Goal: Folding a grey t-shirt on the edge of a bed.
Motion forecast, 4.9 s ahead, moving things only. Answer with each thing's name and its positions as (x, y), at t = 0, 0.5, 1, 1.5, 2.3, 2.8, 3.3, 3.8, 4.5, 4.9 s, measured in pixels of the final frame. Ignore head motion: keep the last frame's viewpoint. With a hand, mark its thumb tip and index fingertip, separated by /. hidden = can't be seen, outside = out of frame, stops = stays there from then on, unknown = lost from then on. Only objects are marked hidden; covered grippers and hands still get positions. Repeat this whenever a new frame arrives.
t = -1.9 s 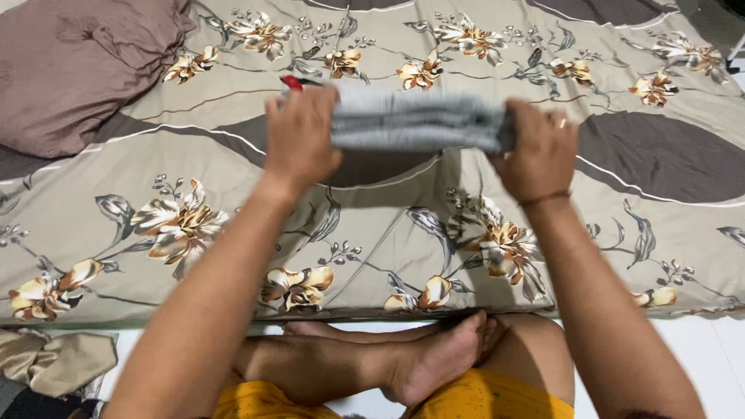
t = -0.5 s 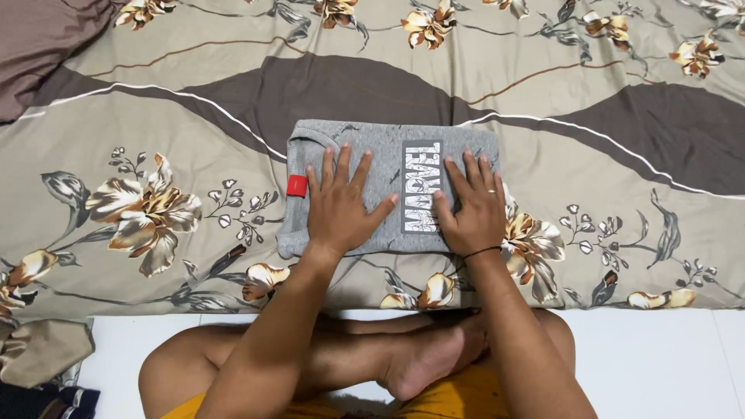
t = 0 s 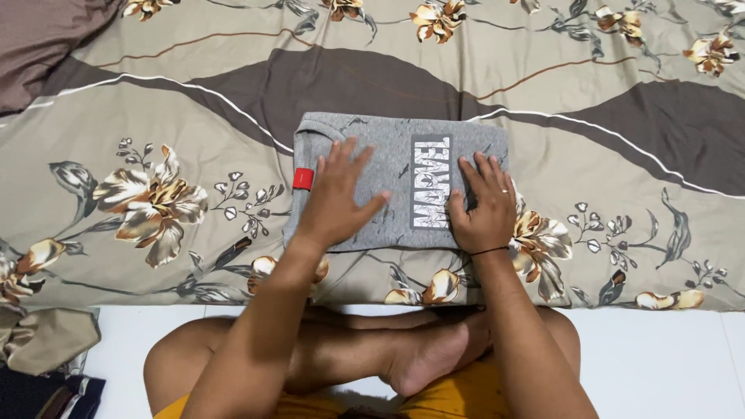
left hand: (389, 195)/(372, 147) (278, 178)/(240, 151) (280, 181)/(246, 154) (277, 184)/(243, 156) stops
right hand: (455, 193)/(461, 160) (518, 178)/(518, 172) (518, 182)/(519, 178) (518, 188)/(542, 162) (522, 192)/(544, 165) stops

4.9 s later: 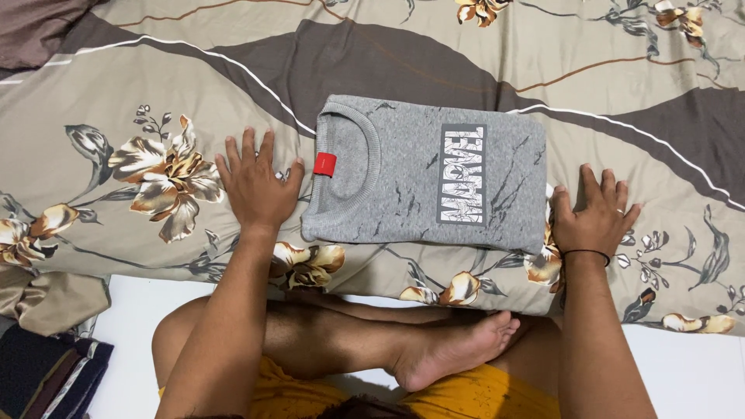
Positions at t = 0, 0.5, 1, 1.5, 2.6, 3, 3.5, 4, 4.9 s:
left hand: (298, 162)/(268, 132) (298, 162)/(268, 133) (299, 161)/(268, 132) (300, 161)/(269, 131) (300, 160)/(270, 131) (300, 159)/(269, 131) (301, 160)/(270, 130) (301, 160)/(271, 130) (370, 156)/(353, 121)
right hand: (558, 191)/(586, 167) (559, 192)/(585, 167) (559, 191)/(585, 167) (560, 191)/(585, 167) (560, 190)/(587, 167) (560, 190)/(587, 167) (560, 190)/(587, 167) (561, 190)/(588, 167) (555, 175)/(572, 155)

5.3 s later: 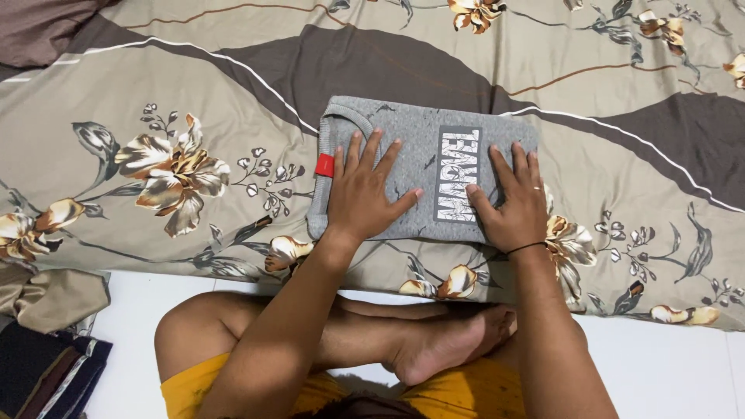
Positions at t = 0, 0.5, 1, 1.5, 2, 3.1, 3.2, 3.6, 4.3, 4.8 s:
left hand: (419, 194)/(397, 143) (419, 189)/(395, 139) (418, 187)/(396, 137) (418, 187)/(395, 137) (418, 187)/(395, 137) (418, 186)/(394, 137) (418, 186)/(394, 138) (410, 178)/(391, 137) (340, 173)/(317, 158) (336, 174)/(340, 156)
right hand: (470, 189)/(495, 149) (494, 184)/(506, 151) (520, 193)/(529, 167) stops

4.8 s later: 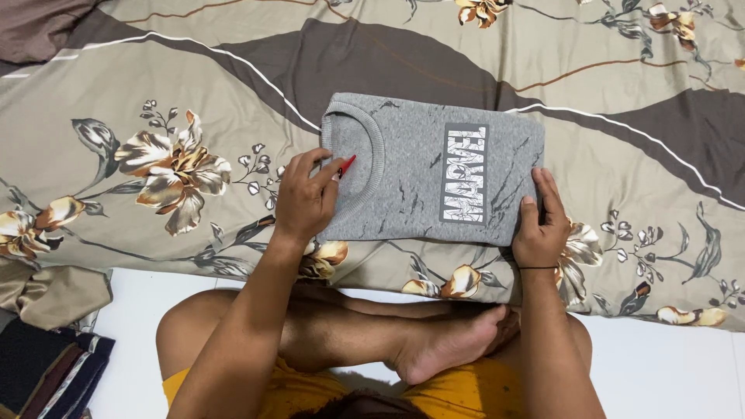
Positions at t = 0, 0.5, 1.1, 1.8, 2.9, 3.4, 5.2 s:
left hand: (337, 178)/(341, 160) (349, 176)/(325, 151) (287, 156)/(287, 143) (282, 153)/(283, 139) (299, 163)/(282, 139) (304, 166)/(284, 142) (302, 167)/(291, 145)

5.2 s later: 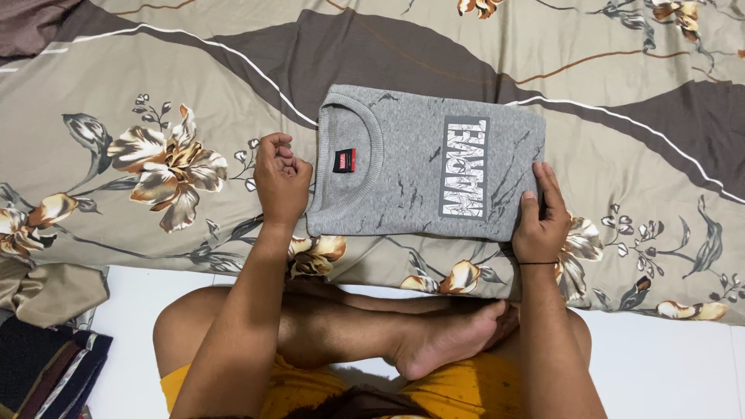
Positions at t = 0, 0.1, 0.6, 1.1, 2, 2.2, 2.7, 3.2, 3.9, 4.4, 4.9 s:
left hand: (299, 162)/(288, 139) (298, 161)/(289, 139) (305, 157)/(306, 153) (306, 159)/(308, 155) (306, 160)/(308, 155) (308, 157)/(308, 155) (339, 154)/(326, 140) (417, 184)/(388, 147) (430, 193)/(407, 154) stops
right hand: (529, 194)/(538, 166) (529, 194)/(537, 166) (528, 194)/(537, 166) (528, 194)/(536, 166) (528, 194)/(537, 166) (529, 194)/(536, 166) (529, 192)/(537, 165) (529, 193)/(537, 166) (514, 173)/(538, 137) (458, 164)/(488, 121) (503, 157)/(532, 124)

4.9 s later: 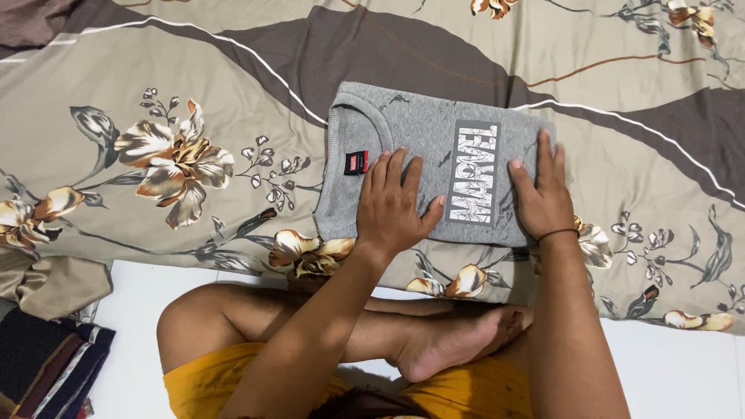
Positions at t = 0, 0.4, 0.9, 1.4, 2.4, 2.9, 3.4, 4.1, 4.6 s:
right hand: (513, 162)/(543, 130) (523, 179)/(553, 142) (525, 180)/(553, 143) (536, 179)/(552, 143) (548, 191)/(553, 150) (546, 189)/(554, 150) (551, 195)/(553, 150) stops

